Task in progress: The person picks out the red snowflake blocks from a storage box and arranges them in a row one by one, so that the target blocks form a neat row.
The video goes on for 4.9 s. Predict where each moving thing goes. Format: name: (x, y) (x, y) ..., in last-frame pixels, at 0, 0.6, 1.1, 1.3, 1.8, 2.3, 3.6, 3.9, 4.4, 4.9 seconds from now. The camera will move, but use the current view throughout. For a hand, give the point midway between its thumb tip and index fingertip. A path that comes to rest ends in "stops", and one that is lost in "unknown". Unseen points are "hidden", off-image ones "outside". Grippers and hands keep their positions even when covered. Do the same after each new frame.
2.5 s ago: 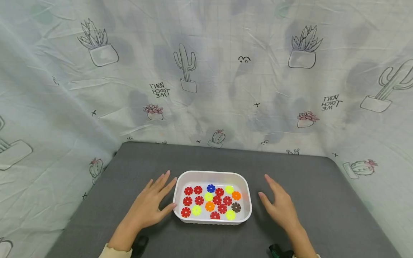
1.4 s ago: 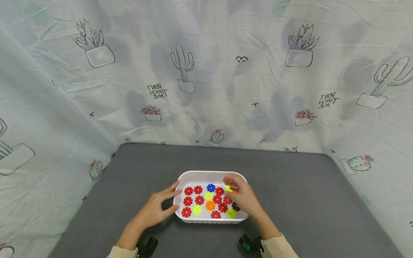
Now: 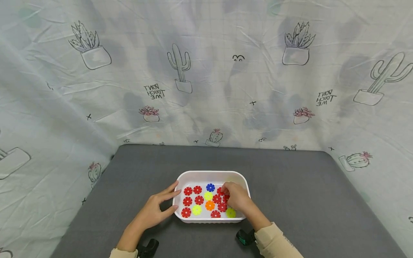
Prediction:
red snowflake block: (226, 199) (226, 199) (226, 198) (224, 197) (226, 189) (247, 174) (260, 178) stops
right hand: (222, 201) (223, 203) (222, 203) (220, 202) (223, 190) (245, 175) (260, 177) (260, 177) (255, 176) (242, 175)

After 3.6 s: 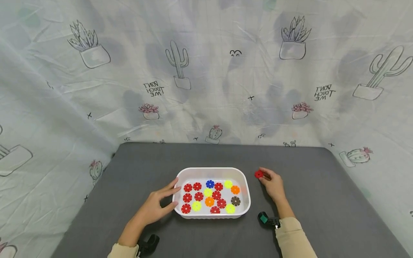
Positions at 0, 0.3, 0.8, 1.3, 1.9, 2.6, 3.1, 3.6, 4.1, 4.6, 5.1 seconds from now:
right hand: (259, 174) (260, 173) (254, 172) (241, 171) (222, 171) (214, 179) (215, 185) (215, 189) (216, 190) (214, 191) (215, 187)

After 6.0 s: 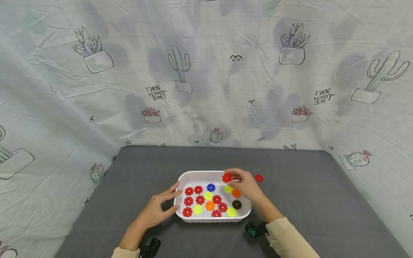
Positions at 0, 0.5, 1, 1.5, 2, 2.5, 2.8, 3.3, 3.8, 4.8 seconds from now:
red snowflake block: (227, 178) (248, 171) (266, 174) (268, 176) stops
right hand: (225, 179) (246, 172) (265, 174) (267, 176) (267, 177) (268, 175) (267, 174) (256, 171) (233, 174) (212, 196)

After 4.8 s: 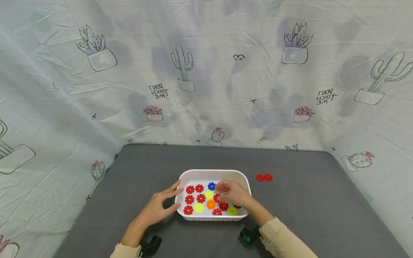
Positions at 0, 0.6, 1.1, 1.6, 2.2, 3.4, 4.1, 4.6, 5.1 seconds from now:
red snowflake block: (217, 199) (217, 199) (218, 197) (219, 197) (217, 192) (245, 175) (274, 173) (278, 176) (277, 175)
right hand: (214, 195) (214, 199) (214, 200) (214, 201) (213, 195) (242, 176) (274, 174) (277, 176) (277, 176)

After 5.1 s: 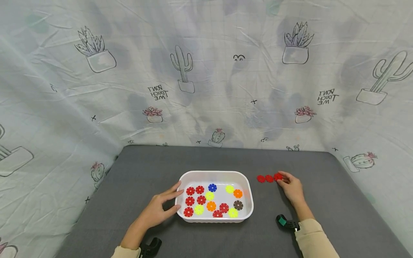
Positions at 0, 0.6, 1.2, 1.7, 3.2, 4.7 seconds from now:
right hand: (278, 177) (280, 177) (273, 172) (256, 174) (220, 210) (220, 207)

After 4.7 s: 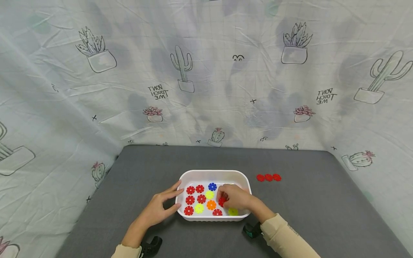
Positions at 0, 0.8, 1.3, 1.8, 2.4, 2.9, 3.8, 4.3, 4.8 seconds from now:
red snowflake block: (223, 201) (225, 185) (247, 176) (273, 174) (286, 177) stops
right hand: (219, 206) (221, 186) (244, 176) (272, 175) (286, 177) (287, 177) (270, 174) (244, 178) (221, 192)

